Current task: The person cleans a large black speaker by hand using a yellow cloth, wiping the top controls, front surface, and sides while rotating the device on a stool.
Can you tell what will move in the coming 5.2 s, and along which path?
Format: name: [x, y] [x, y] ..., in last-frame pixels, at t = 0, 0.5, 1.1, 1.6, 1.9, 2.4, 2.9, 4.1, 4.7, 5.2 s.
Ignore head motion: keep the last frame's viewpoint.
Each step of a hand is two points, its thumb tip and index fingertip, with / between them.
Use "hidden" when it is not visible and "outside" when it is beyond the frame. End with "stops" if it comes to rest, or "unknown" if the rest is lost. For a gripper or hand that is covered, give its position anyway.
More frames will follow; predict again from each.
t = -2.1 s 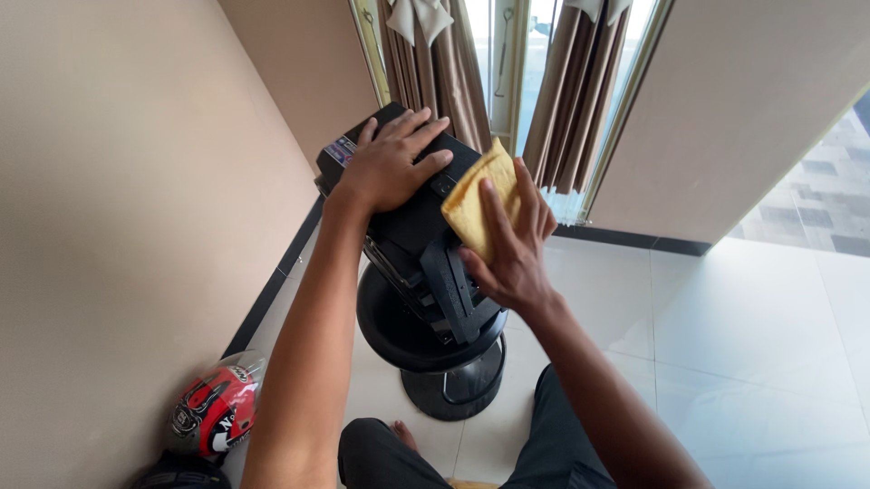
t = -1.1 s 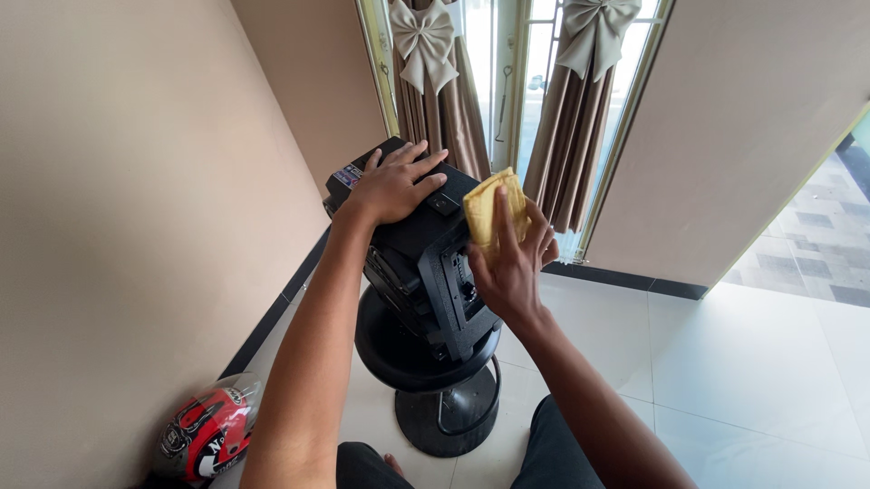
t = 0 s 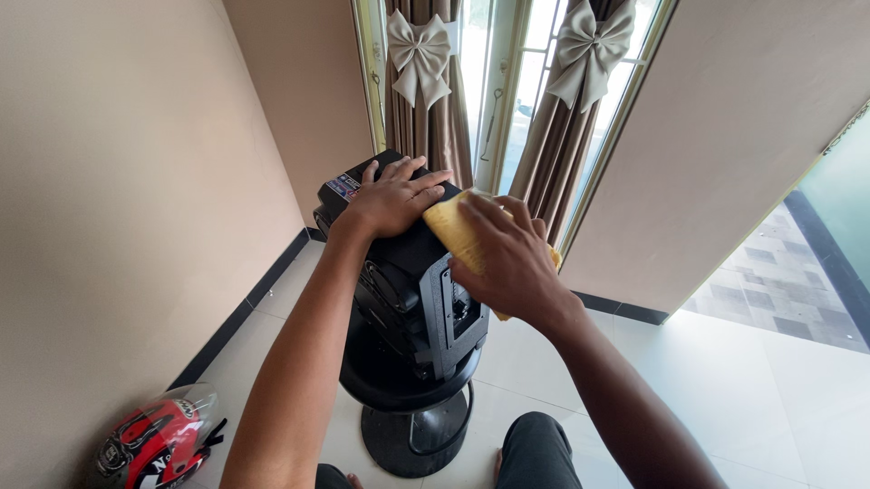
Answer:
large black speaker: [411, 269] [410, 268] [399, 272] [401, 275] [402, 274] [401, 263] [406, 252] [404, 243] [404, 239] [411, 246]
yellow cloth: [478, 242] [491, 252] [449, 265] [452, 262] [460, 258] [478, 230] [478, 224] [428, 246] [439, 253] [467, 214]
left hand: [440, 188]/[445, 172] [439, 192]/[443, 170] [435, 185]/[433, 171] [430, 170]/[424, 164] [433, 172]/[423, 160] [423, 192]/[407, 163] [395, 191]/[389, 161] [397, 197]/[395, 174] [406, 201]/[411, 181] [408, 201]/[407, 167]
right hand: [456, 270]/[466, 202] [467, 279]/[473, 220] [444, 311]/[417, 246] [440, 301]/[422, 237] [452, 293]/[424, 233] [474, 267]/[439, 218] [453, 240]/[465, 191] [380, 262]/[406, 214] [388, 263]/[416, 222] [432, 231]/[448, 191]

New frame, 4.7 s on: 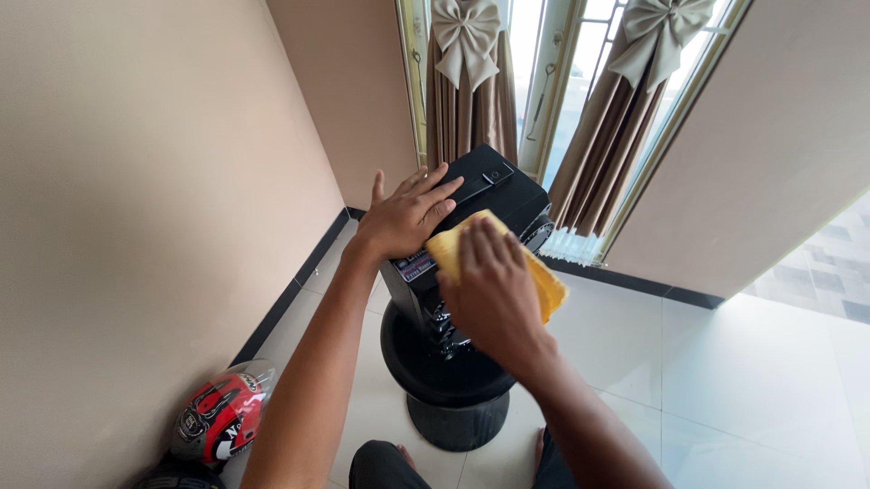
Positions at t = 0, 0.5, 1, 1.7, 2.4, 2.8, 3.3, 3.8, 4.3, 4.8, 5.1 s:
large black speaker: [453, 242] [460, 250] [471, 241] [468, 239] [462, 245] [465, 244] [460, 245] [464, 247] [459, 247] [454, 244] [450, 242]
yellow cloth: [492, 262] [521, 220] [477, 251] [475, 263] [521, 216] [480, 257] [538, 206] [489, 241] [528, 201] [575, 242] [520, 303]
left hand: [456, 205]/[459, 180] [458, 206]/[456, 166] [447, 202]/[460, 175] [440, 200]/[452, 179] [437, 204]/[451, 182] [429, 197]/[452, 184] [436, 203]/[453, 184] [440, 204]/[453, 185] [455, 209]/[447, 177] [475, 227]/[445, 178] [478, 224]/[454, 179]
right hand: [440, 273]/[467, 228] [484, 238]/[501, 195] [444, 282]/[451, 230] [430, 293]/[440, 240] [473, 227]/[497, 190] [441, 288]/[451, 241] [495, 215]/[517, 183] [459, 276]/[458, 227] [516, 195]/[531, 170] [599, 231]/[582, 208] [531, 287]/[518, 268]

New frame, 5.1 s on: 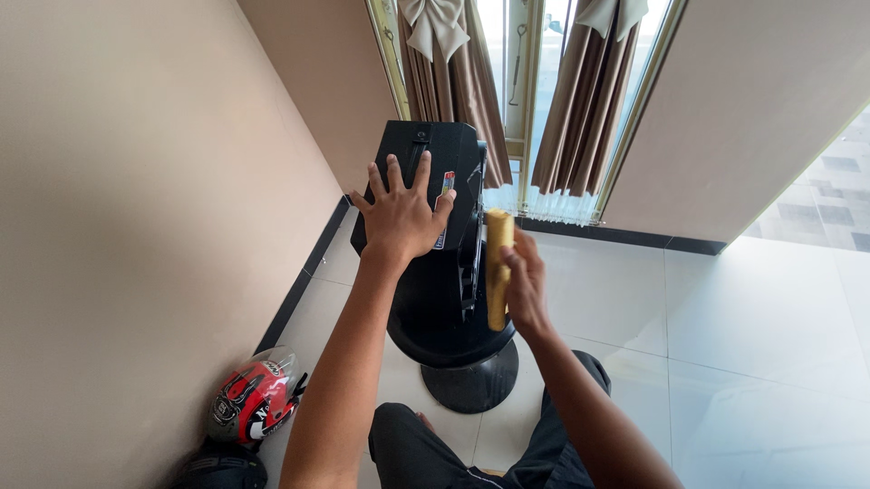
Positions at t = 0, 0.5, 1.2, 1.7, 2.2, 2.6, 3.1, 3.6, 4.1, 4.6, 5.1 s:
yellow cloth: [499, 266] [509, 282] [497, 271] [525, 244] [524, 216] [514, 209] [459, 268] [486, 259] [471, 263] [493, 231] [472, 282]
left hand: [450, 195]/[425, 154] [453, 196]/[425, 160] [454, 198]/[425, 160] [453, 198]/[426, 160] [455, 199]/[427, 162] [453, 199]/[435, 163] [450, 205]/[439, 165] [454, 208]/[441, 168] [453, 206]/[440, 167] [452, 207]/[438, 167] [452, 211]/[443, 173]
right hand: [505, 249]/[496, 233] [499, 265]/[510, 241] [472, 275]/[493, 234] [497, 265]/[507, 224] [498, 225]/[497, 206] [493, 227]/[498, 199] [451, 284]/[484, 224] [483, 250]/[474, 252] [465, 269]/[488, 222] [496, 218]/[516, 204] [474, 275]/[496, 246]

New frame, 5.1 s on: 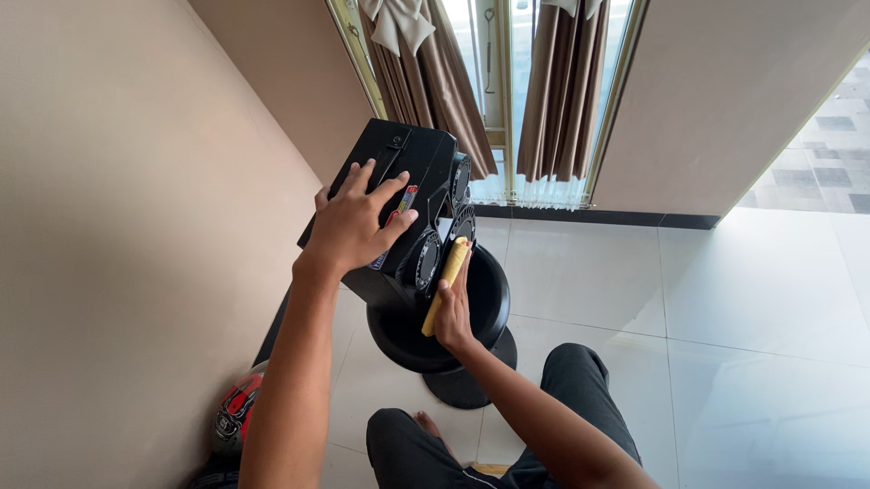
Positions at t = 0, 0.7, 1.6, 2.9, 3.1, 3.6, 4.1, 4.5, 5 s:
yellow cloth: [446, 284] [457, 209] [456, 230] [458, 222] [460, 262] [457, 230] [460, 289] [460, 217] [473, 237]
left hand: [413, 216]/[402, 177] [432, 218]/[431, 168] [455, 234]/[436, 168] [436, 226]/[437, 169] [437, 227]/[438, 170] [439, 231]/[439, 172] stops
right hand: [445, 278]/[469, 245] [463, 204]/[481, 170] [464, 220]/[476, 197] [462, 220]/[477, 184] [466, 253]/[480, 229] [463, 222]/[477, 188] [464, 275]/[478, 261] [461, 212]/[478, 176] [477, 221]/[481, 206]

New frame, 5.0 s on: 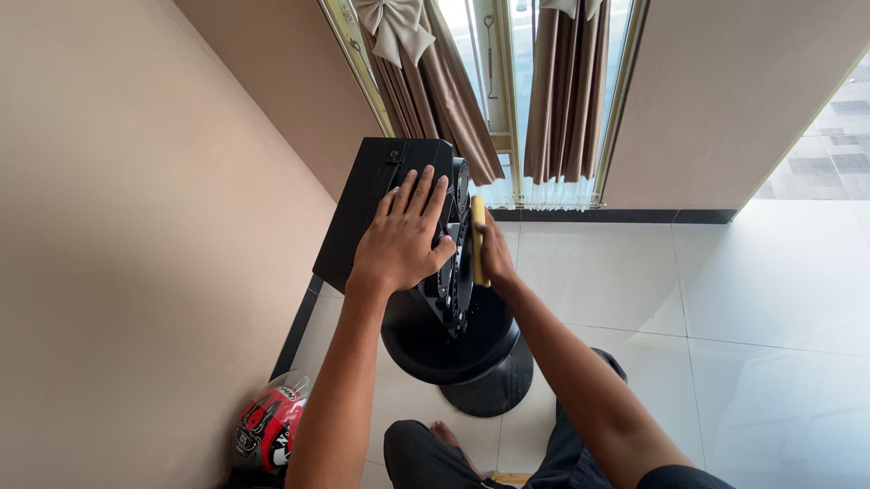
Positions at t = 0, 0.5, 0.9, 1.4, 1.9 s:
large black speaker: [396, 232] [393, 228] [392, 227] [387, 236] [399, 249]
yellow cloth: [478, 240] [459, 314] [449, 308] [484, 298] [501, 290]
left hand: [446, 239]/[439, 178] [451, 235]/[439, 179] [450, 210]/[440, 176] [439, 200]/[416, 168] [416, 204]/[401, 168]
right hand: [481, 224]/[485, 209] [460, 298]/[471, 277] [445, 304]/[485, 253] [471, 297]/[501, 251] [487, 289]/[506, 244]

